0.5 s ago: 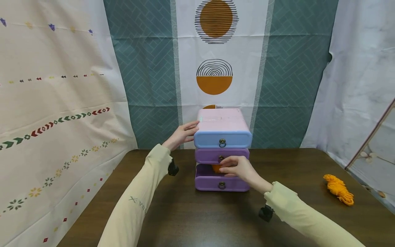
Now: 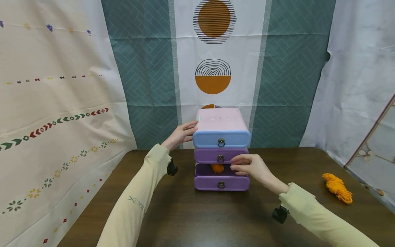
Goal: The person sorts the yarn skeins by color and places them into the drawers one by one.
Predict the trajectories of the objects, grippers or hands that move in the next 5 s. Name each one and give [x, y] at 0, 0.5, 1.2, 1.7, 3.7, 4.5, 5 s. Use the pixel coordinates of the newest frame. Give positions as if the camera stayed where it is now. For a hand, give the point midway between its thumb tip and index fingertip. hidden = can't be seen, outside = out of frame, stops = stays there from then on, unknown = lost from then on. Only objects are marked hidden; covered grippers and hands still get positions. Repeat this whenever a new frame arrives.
long orange yarn skein: [337, 187] [337, 187] [337, 187] [337, 187] [324, 176] [298, 166] [281, 163]
right hand: [231, 165] [248, 161] [277, 158] [300, 158] [324, 174] [297, 165] [281, 163]

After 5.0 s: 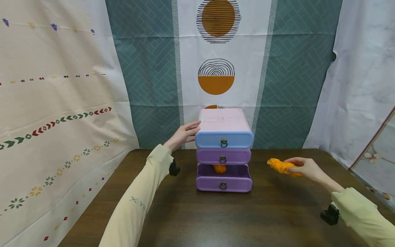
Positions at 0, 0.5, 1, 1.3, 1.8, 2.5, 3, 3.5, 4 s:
long orange yarn skein: [284, 167] [269, 166] [251, 167] [239, 166] [232, 168] [227, 175] stops
right hand: [285, 166] [270, 164] [253, 165] [242, 165] [235, 166] [234, 167] [233, 167] [231, 172] [227, 181]

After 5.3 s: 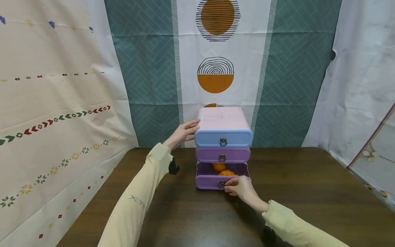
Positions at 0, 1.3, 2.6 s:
right hand: [222, 187] [222, 177] unknown

